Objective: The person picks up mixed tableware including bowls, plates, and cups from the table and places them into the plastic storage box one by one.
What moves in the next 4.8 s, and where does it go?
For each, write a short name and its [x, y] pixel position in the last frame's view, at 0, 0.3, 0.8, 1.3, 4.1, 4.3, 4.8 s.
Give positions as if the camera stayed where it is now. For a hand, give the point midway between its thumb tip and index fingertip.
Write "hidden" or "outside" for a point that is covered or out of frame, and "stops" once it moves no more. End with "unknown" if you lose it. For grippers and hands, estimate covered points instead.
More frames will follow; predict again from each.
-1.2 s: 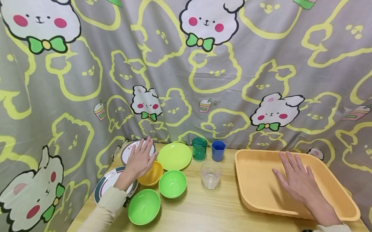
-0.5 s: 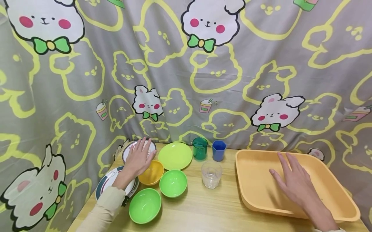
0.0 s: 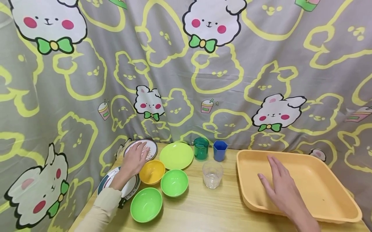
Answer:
white plate with dark teal rim: [119, 186] [119, 186] [119, 186] [119, 186] [118, 174] [121, 170] [124, 164]
left hand: [146, 146] [140, 151] [127, 156] [119, 165] [99, 171] [100, 169] [103, 165]
right hand: [265, 165] [256, 172] [247, 183] [242, 192] [244, 197] stops

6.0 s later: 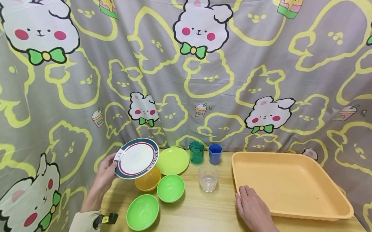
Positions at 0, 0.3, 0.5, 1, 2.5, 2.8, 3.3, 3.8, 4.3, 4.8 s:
white plate with dark teal rim: [137, 159] [143, 156] [147, 156] [156, 154] [193, 155] [197, 153] [199, 154] [203, 157] [208, 161] [211, 162]
left hand: [115, 159] [121, 156] [125, 155] [134, 153] [171, 150] [176, 149] [178, 149] [182, 151] [188, 153] [191, 155]
right hand: [239, 199] [239, 199] [239, 199] [239, 200] [239, 200] [239, 200] [237, 195] [239, 169] [231, 161] [231, 161]

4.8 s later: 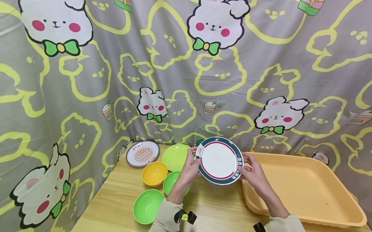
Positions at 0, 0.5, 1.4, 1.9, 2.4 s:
white plate with dark teal rim: [219, 160] [220, 161] [241, 161] [253, 163] [266, 166]
left hand: [199, 153] [201, 153] [184, 151] [164, 146] [148, 143]
right hand: [240, 161] [241, 160] [262, 157] [275, 158] [291, 160]

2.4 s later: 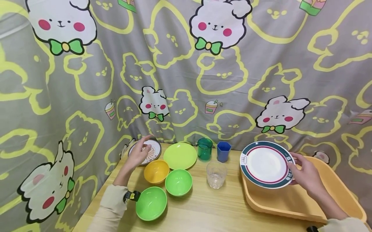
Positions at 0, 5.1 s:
left hand: [150, 141] [124, 154]

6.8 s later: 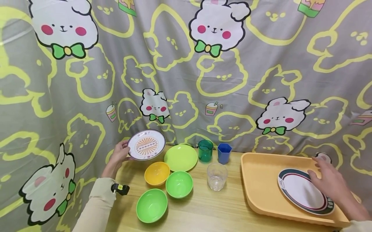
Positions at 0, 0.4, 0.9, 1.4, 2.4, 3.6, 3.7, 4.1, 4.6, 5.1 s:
white plate with orange sunburst pattern: [146, 145] [151, 143] [159, 142] [168, 144] [188, 148] [209, 152] [210, 153] [217, 156] [221, 159] [222, 160]
left hand: [128, 146] [132, 144] [139, 142] [148, 144] [167, 147] [189, 148] [191, 149] [197, 151] [201, 153] [203, 154]
right hand: [314, 165] [310, 163] [305, 156] [299, 154] [286, 151] [260, 150] [259, 150] [253, 152] [245, 154] [242, 157]

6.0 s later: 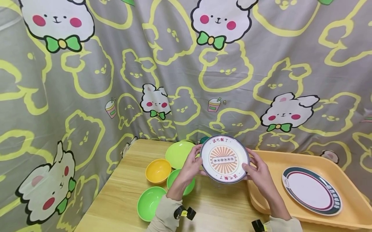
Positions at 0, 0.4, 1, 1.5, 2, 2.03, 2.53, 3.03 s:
white plate with orange sunburst pattern: [225, 159] [228, 159] [248, 158] [266, 163] [282, 168] [283, 168] [295, 174] [306, 180]
left hand: [204, 153] [206, 153] [204, 155] [192, 150] [181, 142] [180, 142] [176, 141] [173, 141]
right hand: [246, 156] [250, 155] [272, 154] [290, 158] [308, 163] [308, 163] [322, 165] [334, 170]

